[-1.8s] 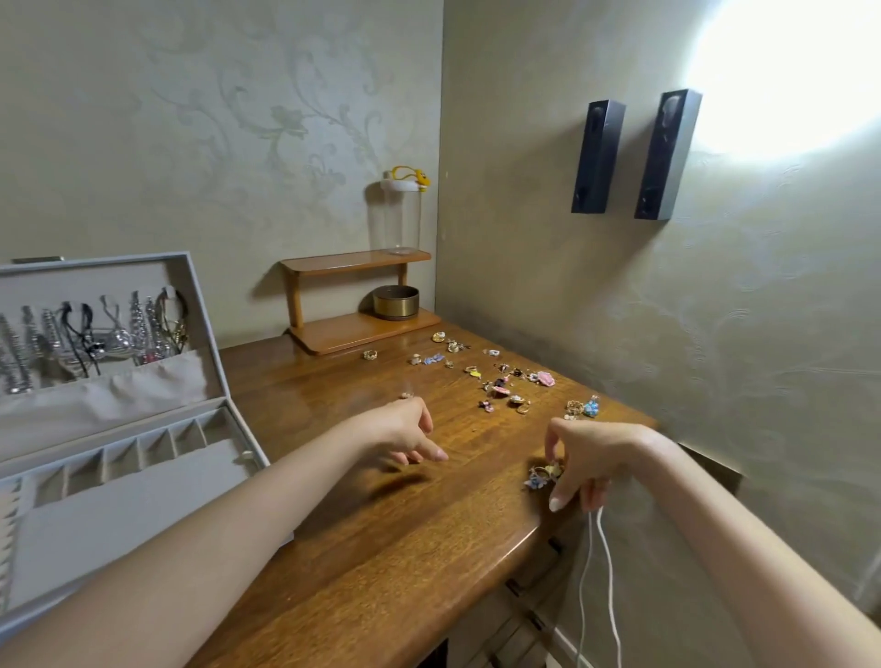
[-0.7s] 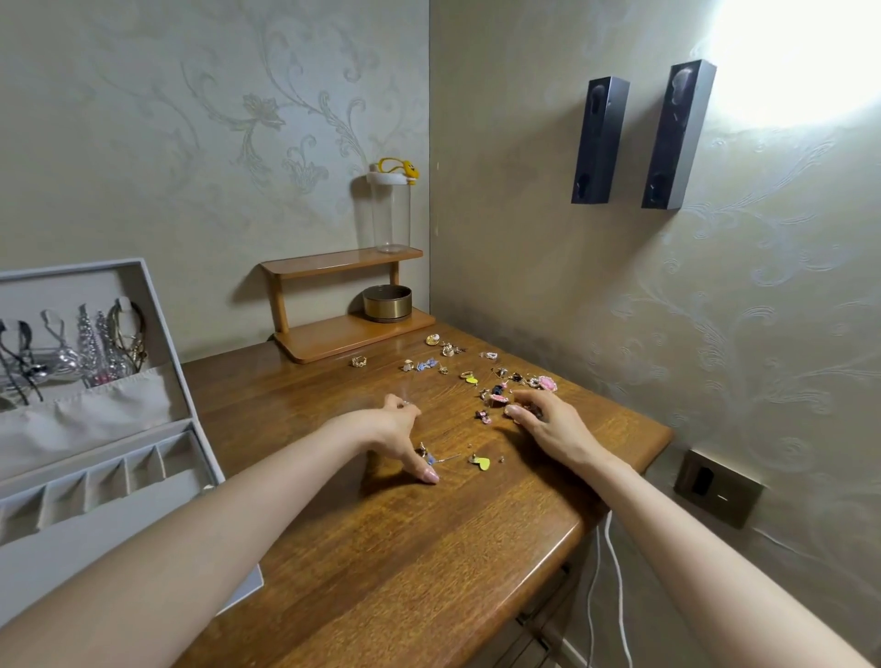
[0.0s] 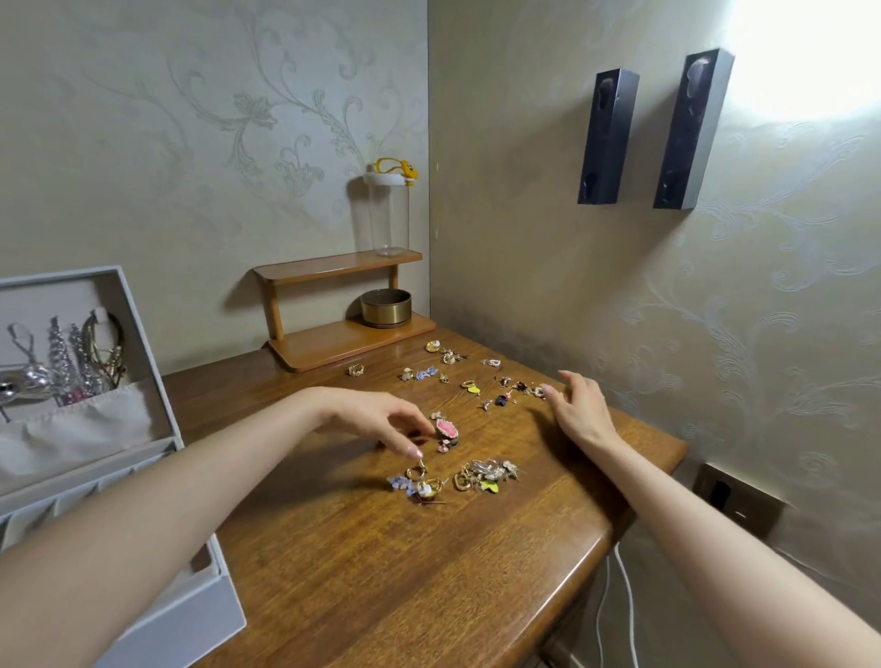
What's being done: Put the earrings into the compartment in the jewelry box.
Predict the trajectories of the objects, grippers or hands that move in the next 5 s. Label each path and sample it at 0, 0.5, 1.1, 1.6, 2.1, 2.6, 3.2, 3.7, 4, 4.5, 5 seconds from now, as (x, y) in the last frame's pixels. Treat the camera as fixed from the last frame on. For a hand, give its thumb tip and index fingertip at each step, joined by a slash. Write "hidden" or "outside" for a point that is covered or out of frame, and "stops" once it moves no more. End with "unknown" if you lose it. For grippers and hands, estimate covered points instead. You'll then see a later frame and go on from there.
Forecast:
pile of assorted earrings: (458, 448) (452, 444) (455, 451) (452, 452) (453, 459) (451, 448) (448, 449) (447, 474) (446, 499) (417, 560) (371, 652)
pink oval earring: (446, 428) (446, 428) (446, 428) (446, 428) (446, 428) (446, 428) (444, 432) (446, 454) (445, 473) (420, 515) (391, 576)
left hand: (423, 450)/(436, 428) (383, 412)/(344, 351) (397, 413)/(422, 387) (418, 349)/(406, 358) (443, 317)/(456, 344) (423, 334)/(442, 381) (417, 361)/(439, 417) (410, 390)/(437, 435) (422, 443)/(430, 462) (403, 564)/(393, 513) (344, 657)/(337, 622)
right hand: (544, 387)/(559, 374) (485, 382)/(476, 376) (496, 357)/(494, 352) (467, 368)/(461, 371) (459, 334)/(456, 340) (458, 348)/(441, 377) (459, 379)/(439, 411) (456, 409)/(439, 438) (457, 421)/(436, 450) (417, 485)/(407, 486) (371, 532)/(371, 541)

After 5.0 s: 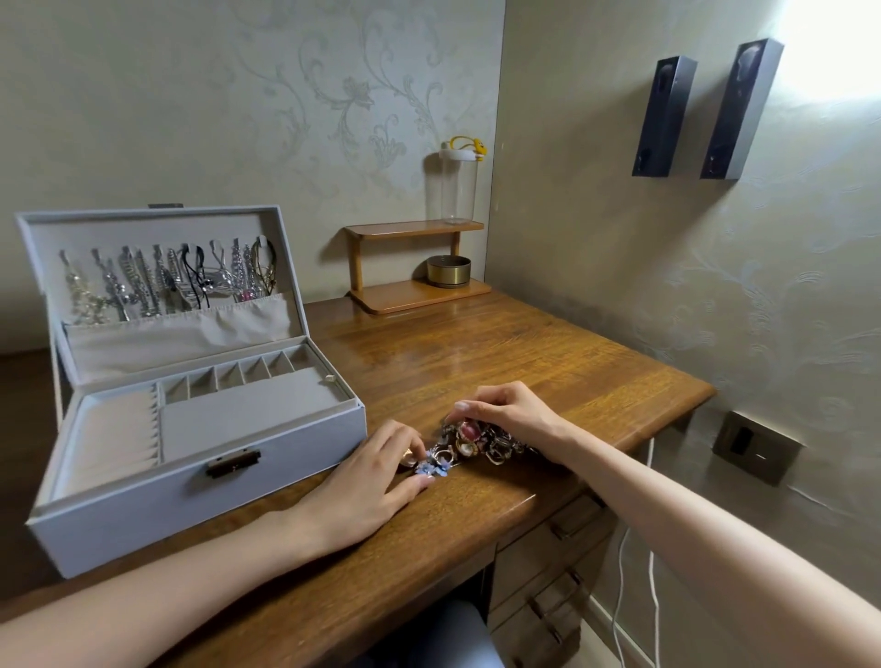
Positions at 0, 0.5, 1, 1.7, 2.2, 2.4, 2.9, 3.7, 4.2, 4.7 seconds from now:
white jewelry box: (190, 383) (190, 383) (190, 383) (195, 361) (168, 358) stops
pile of assorted earrings: (468, 445) (423, 472) (419, 469) (419, 469) (419, 469) (419, 469) (390, 464) (268, 482) (238, 499) (238, 499)
pink oval earring: (469, 430) hidden hidden (443, 444) (443, 444) (443, 444) (402, 444) (284, 456) (237, 483) (237, 483)
left hand: (438, 472)/(431, 455) (403, 492)/(391, 472) (356, 514)/(355, 470) (345, 457)/(356, 438) (366, 479)/(364, 410) (413, 538)/(402, 423) (378, 471)/(390, 424) (260, 487)/(271, 454) (239, 515)/(237, 462) (293, 503)/(309, 451)
right hand: (452, 406)/(449, 419) (407, 453)/(414, 439) (372, 430)/(372, 381) (372, 385)/(364, 364) (487, 454)/(443, 391) (484, 510)/(438, 403) (404, 493)/(391, 409) (276, 504)/(273, 429) (293, 421)/(286, 412) (395, 481)/(379, 458)

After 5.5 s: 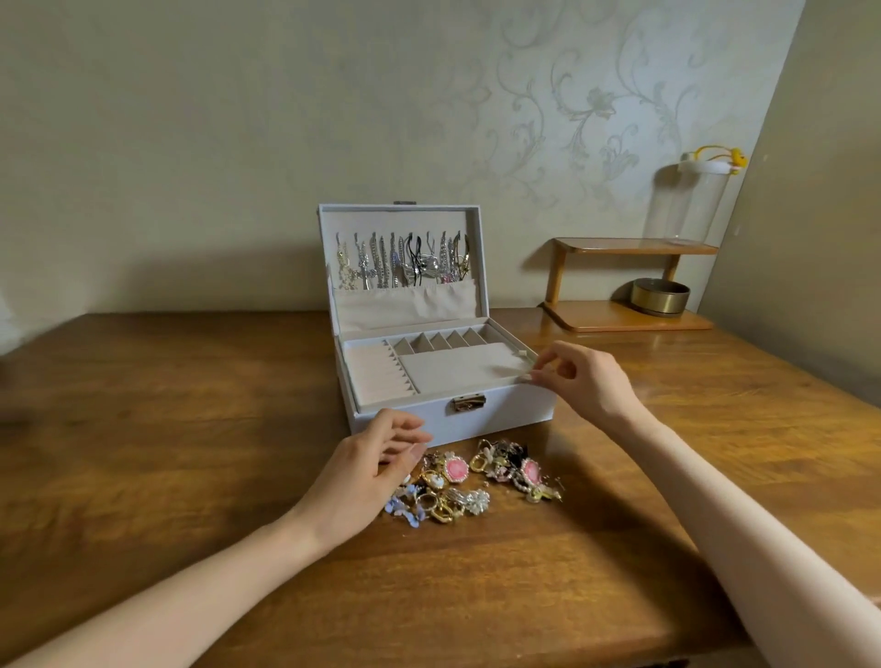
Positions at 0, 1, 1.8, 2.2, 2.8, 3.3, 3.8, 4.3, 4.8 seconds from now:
pink oval earring: (456, 470) (456, 470) (479, 437) (490, 421) (518, 372) (546, 356) (534, 346) (500, 346) (501, 350)
pink oval earring: (530, 472) (530, 472) (530, 472) (530, 472) (530, 472) (532, 479) (513, 388) (481, 337) (488, 337)
left hand: (426, 449)/(428, 424) (417, 475)/(438, 451) (403, 477)/(409, 489) (423, 475)/(420, 473) (544, 480)/(523, 447) (547, 477)/(551, 449) (517, 387)/(513, 382) (485, 333)/(480, 330) (490, 333)/(501, 333)
right hand: (525, 376)/(538, 371) (545, 425)/(563, 405) (464, 476)/(457, 465) (484, 435)/(494, 425) (510, 381)/(510, 367) (536, 364)/(539, 350) (529, 350)/(529, 341) (498, 341)/(497, 344) (496, 337)/(501, 337)

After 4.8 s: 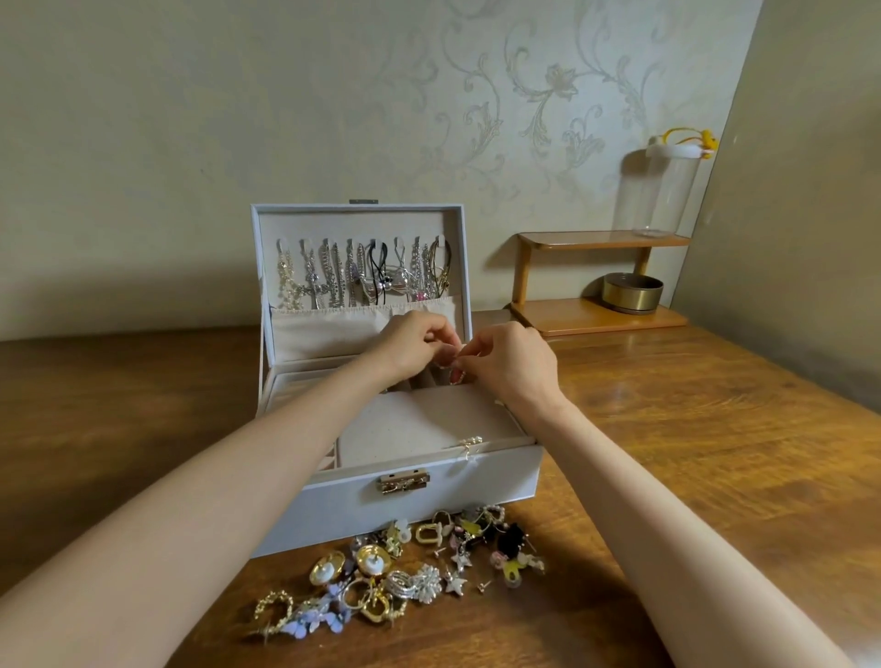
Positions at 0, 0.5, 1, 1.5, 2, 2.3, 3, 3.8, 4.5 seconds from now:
small gold and pearl earring: (471, 445) (471, 445) (471, 445) (467, 440) (454, 335) (455, 345) (425, 344) (427, 336) (430, 346)
left hand: (447, 350)/(458, 350) (441, 356)/(450, 354) (432, 338)/(437, 336) (485, 475)/(480, 440) (457, 338)/(465, 332) (445, 348)/(453, 340) (415, 346)/(421, 329) (434, 343)/(426, 324) (407, 347)/(417, 331)
right hand: (452, 356)/(459, 355) (444, 374)/(455, 362) (453, 363)/(448, 363) (456, 369)/(446, 366) (453, 348)/(452, 339) (463, 347)/(461, 336) (432, 355)/(426, 336) (433, 346)/(436, 336) (425, 333)/(434, 334)

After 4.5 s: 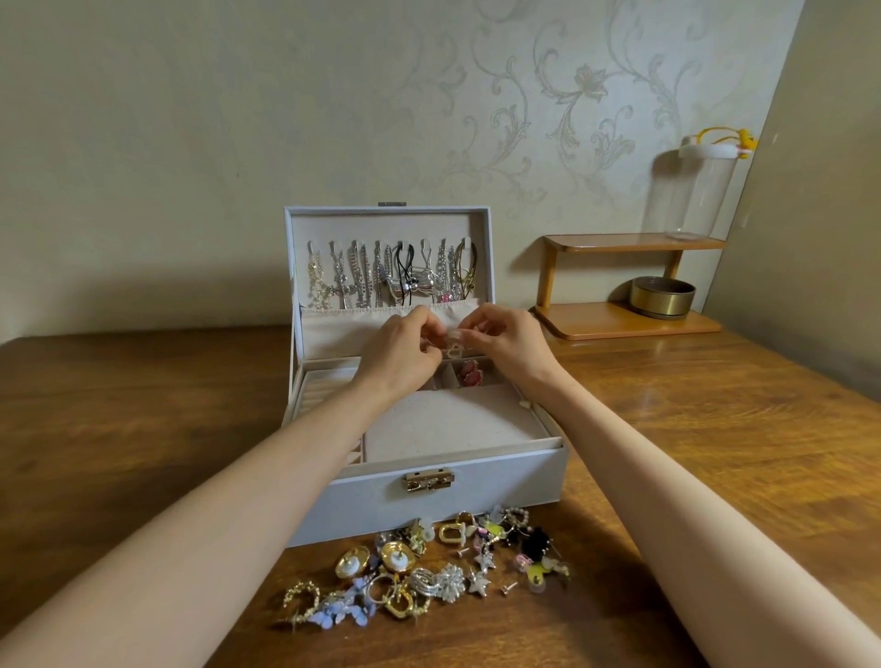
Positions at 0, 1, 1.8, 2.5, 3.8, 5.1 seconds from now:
small gold and pearl earring: (454, 347) (445, 360) (442, 379) stops
small gold and pearl earring: hidden hidden (518, 516) (518, 516) (512, 493) (447, 367)
left hand: (432, 348)/(442, 332) (434, 360)/(440, 352) (415, 344)/(434, 344) (463, 415)/(476, 417) (462, 425)/(469, 418) (442, 356)/(446, 361)
right hand: (450, 334)/(459, 335) (456, 351)/(459, 347) (470, 332)/(468, 349) (520, 485)/(522, 491) (508, 495)/(511, 493) (476, 368)/(453, 348)

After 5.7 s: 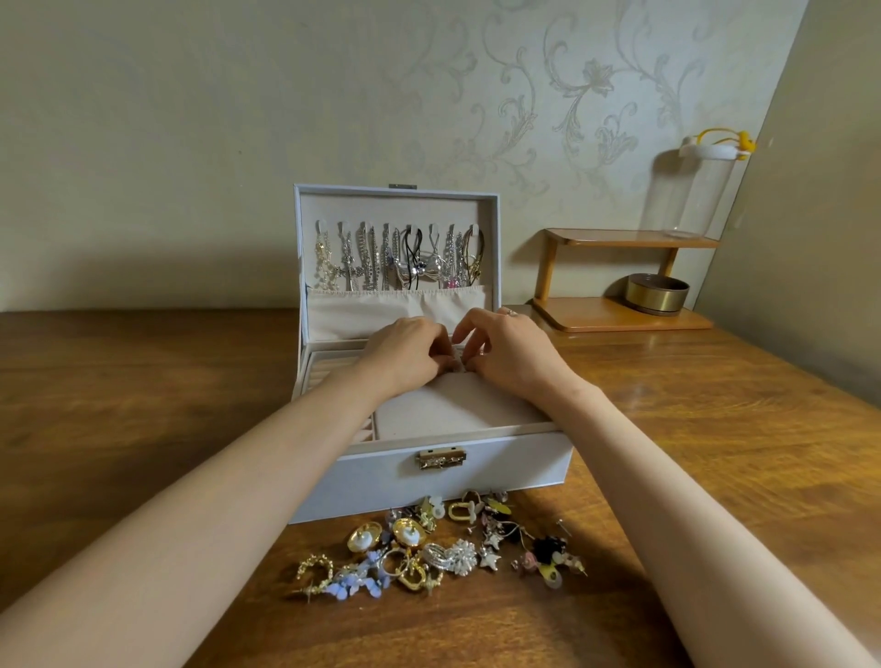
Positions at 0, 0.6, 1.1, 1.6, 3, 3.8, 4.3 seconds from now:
black bow earring: (497, 518) (497, 518) (497, 518) (497, 518) (497, 518) (480, 474) (480, 473)
left hand: (456, 357)/(451, 353) (413, 346)/(458, 339) (419, 350)/(451, 339) (415, 335)/(450, 336) (477, 550)/(475, 491) (489, 476)/(465, 474) (487, 475)/(465, 469)
right hand: (479, 357)/(455, 339) (479, 357)/(456, 356) (488, 352)/(463, 356) (490, 349)/(466, 352) (511, 492)/(512, 497) (539, 497)/(529, 491) (544, 569)/(539, 547)

